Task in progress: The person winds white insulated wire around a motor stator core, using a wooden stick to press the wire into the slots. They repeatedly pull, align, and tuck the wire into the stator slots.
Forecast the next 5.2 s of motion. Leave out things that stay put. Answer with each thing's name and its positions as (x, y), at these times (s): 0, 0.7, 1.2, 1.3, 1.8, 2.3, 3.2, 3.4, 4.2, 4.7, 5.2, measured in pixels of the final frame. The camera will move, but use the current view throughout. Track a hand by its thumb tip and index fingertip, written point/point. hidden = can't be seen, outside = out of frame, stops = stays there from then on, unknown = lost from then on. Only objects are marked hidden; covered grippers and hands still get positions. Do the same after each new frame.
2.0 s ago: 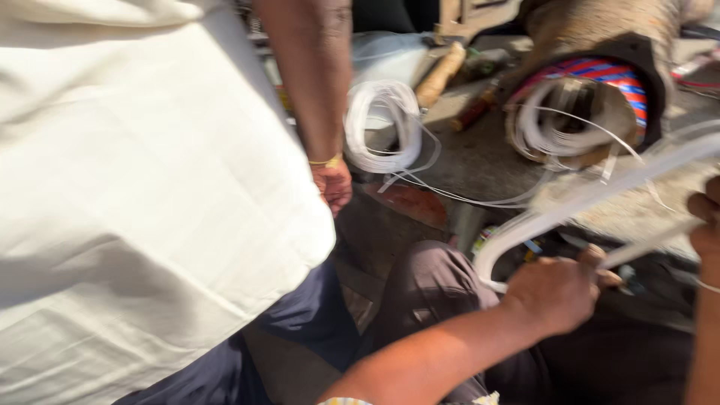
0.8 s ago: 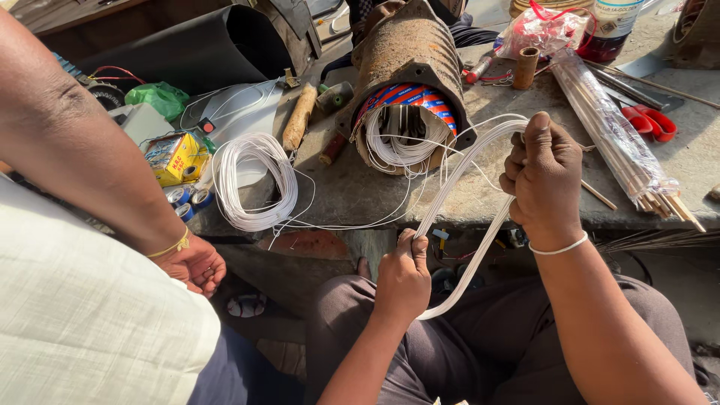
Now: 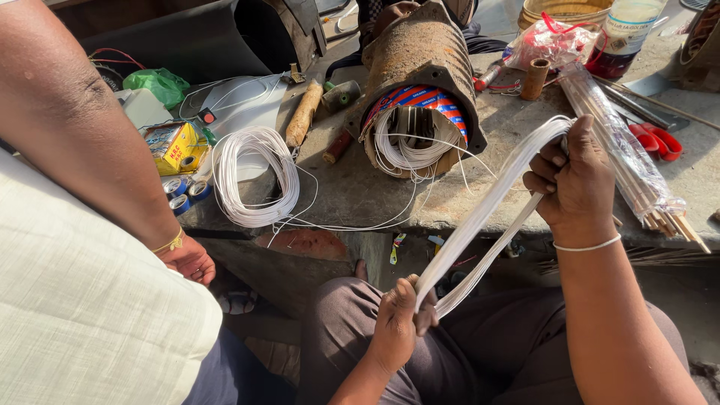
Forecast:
white insulated wire coil: (493, 216) (401, 213) (378, 196) (375, 195) (355, 198) (303, 224) (308, 192) (299, 183) (316, 181) (309, 193) (303, 207)
left hand: (406, 281)/(434, 292) (382, 145)/(382, 137) (379, 103)/(382, 88) (376, 103)/(377, 86) (341, 137)/(360, 161) (276, 165)/(323, 183) (240, 131)/(279, 139) (231, 128)/(269, 141) (241, 139)/(276, 148) (226, 137)/(253, 150) (254, 137)/(289, 152)
right hand: (594, 116)/(571, 153) (422, 164)/(418, 177) (401, 150)/(398, 164) (400, 151)/(395, 163) (384, 149)/(376, 155) (321, 160)/(323, 162) (337, 163)/(334, 163) (338, 164)/(330, 173) (365, 175)/(366, 192) (371, 209)/(374, 234) (302, 174)/(314, 123)

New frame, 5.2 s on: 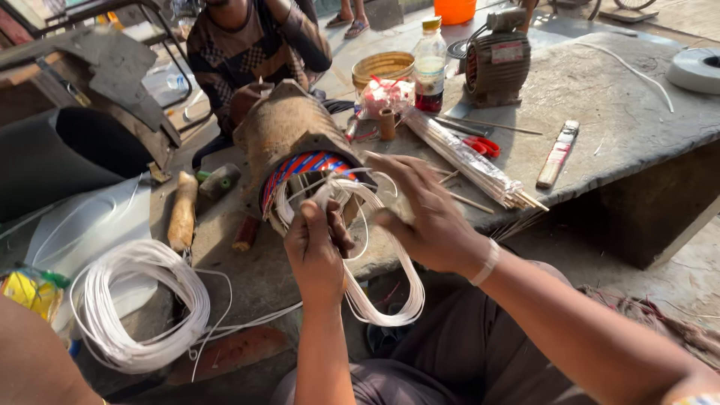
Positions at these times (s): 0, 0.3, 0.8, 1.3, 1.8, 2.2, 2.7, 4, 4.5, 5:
white insulated wire coil: (371, 250) (369, 252) (372, 218) (376, 205) (385, 240) (325, 243) (334, 275) (339, 311) (343, 291) (339, 289)
left hand: (306, 207)/(335, 210) (333, 217)/(324, 211) (339, 245)/(344, 249) (316, 284)/(349, 291) (325, 243)/(321, 220) (290, 204)/(304, 208) (294, 235)/(297, 225) (297, 251)/(315, 265) (285, 251)/(317, 259) (293, 280)/(322, 263)
right hand: (382, 215)/(382, 172) (362, 160)/(363, 172) (405, 114)/(396, 135) (423, 92)/(412, 117) (381, 144)/(383, 167) (333, 199)/(324, 182) (340, 221)/(339, 208) (332, 239)/(329, 230) (331, 233)/(334, 228) (337, 239)/(329, 230)

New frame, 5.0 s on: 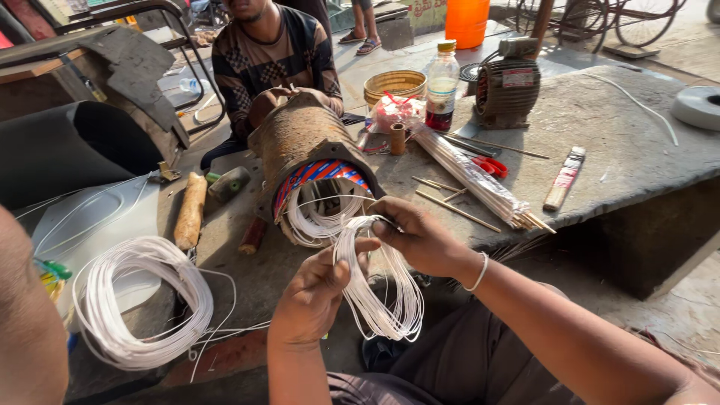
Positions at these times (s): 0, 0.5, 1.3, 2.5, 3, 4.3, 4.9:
white insulated wire coil: (379, 278) (366, 251) (370, 267) (378, 268) (376, 266) (362, 261) (364, 265)
left hand: (340, 262)/(364, 249) (310, 233)/(314, 223) (299, 251)/(325, 266) (337, 226)/(351, 228) (331, 237)/(345, 238) (327, 224)/(330, 222) (323, 235)/(328, 231)
right hand: (376, 228)/(366, 220) (363, 220)/(355, 214) (380, 230)/(369, 252) (377, 220)/(362, 235) (376, 234)/(366, 243) (363, 226)/(351, 216) (361, 235)/(356, 229)

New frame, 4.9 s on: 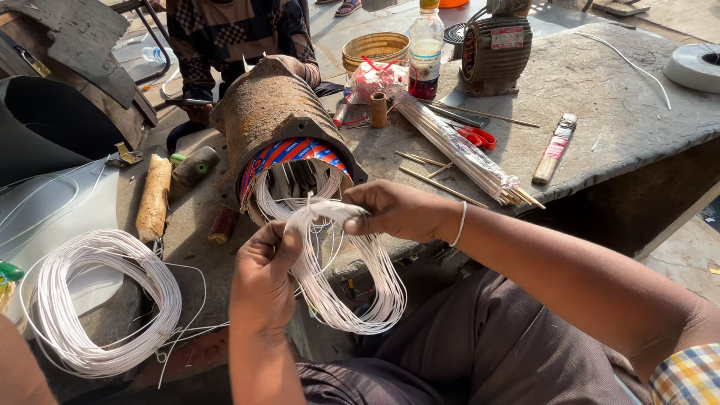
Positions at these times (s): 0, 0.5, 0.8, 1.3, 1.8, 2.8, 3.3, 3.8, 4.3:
white insulated wire coil: (345, 267) (342, 279) (341, 272) (345, 259) (356, 280) (343, 264) (333, 282) (341, 268) (331, 273)
left hand: (293, 233)/(300, 227) (274, 230)/(278, 230) (269, 232)/(277, 231) (283, 231)/(288, 228) (284, 234)/(303, 233) (295, 240)/(296, 234) (285, 240)/(286, 236) (294, 241)/(309, 240) (274, 235)/(290, 235)
right hand: (339, 233)/(334, 223) (355, 238)/(336, 223) (360, 246)/(319, 213) (325, 212)/(323, 214) (311, 205)/(332, 205) (335, 226)/(319, 219) (329, 239)/(319, 234) (342, 235)/(336, 241) (330, 233)/(335, 219)

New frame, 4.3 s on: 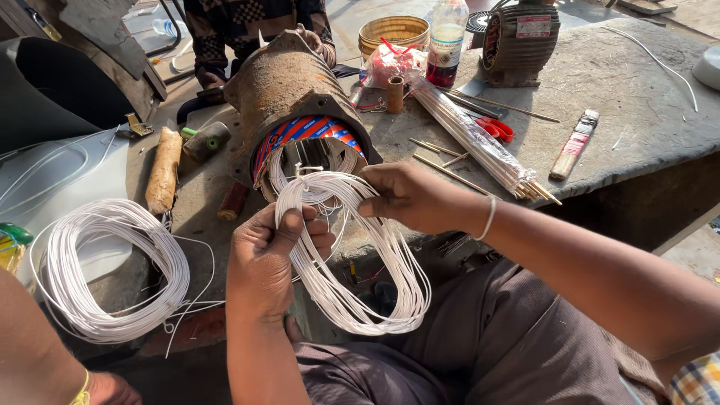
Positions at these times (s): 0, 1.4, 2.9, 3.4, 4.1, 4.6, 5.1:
white insulated wire coil: (354, 252) (373, 246) (398, 245) (390, 268) (360, 224) (363, 203) (359, 200)
left hand: (299, 210)/(313, 211) (314, 204)/(323, 205) (279, 242)/(297, 199) (294, 253)/(293, 200) (305, 199)/(300, 168) (309, 198)/(303, 166) (316, 195)/(311, 158)
right hand: (355, 211)/(360, 199) (362, 209)/(356, 194) (370, 198)/(337, 180) (362, 222)/(331, 193) (357, 170)/(332, 146) (363, 161)/(338, 142) (361, 155)/(336, 139)

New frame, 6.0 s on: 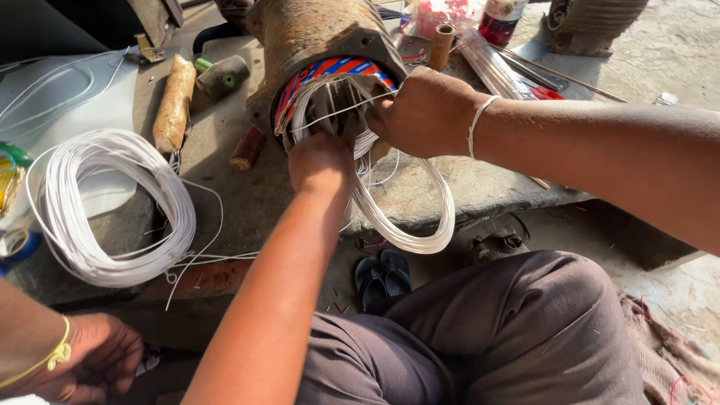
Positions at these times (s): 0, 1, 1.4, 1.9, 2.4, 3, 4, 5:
white insulated wire coil: (399, 180) (376, 182) (382, 177) (380, 176) (383, 166) (386, 167) (375, 166) (368, 183)
left hand: (340, 146)/(335, 121) (330, 146)/(319, 155) (353, 96)/(361, 105) (353, 97)/(357, 94) (343, 87)/(348, 82) (365, 97)/(361, 97) (371, 113)/(384, 109) (247, 175)/(254, 164)
right hand: (402, 129)/(376, 111) (372, 139)/(368, 119) (379, 118)/(352, 106) (369, 128)/(343, 115) (357, 143)/(354, 125) (369, 129)/(365, 144) (365, 122)/(365, 141) (302, 189)/(296, 146)

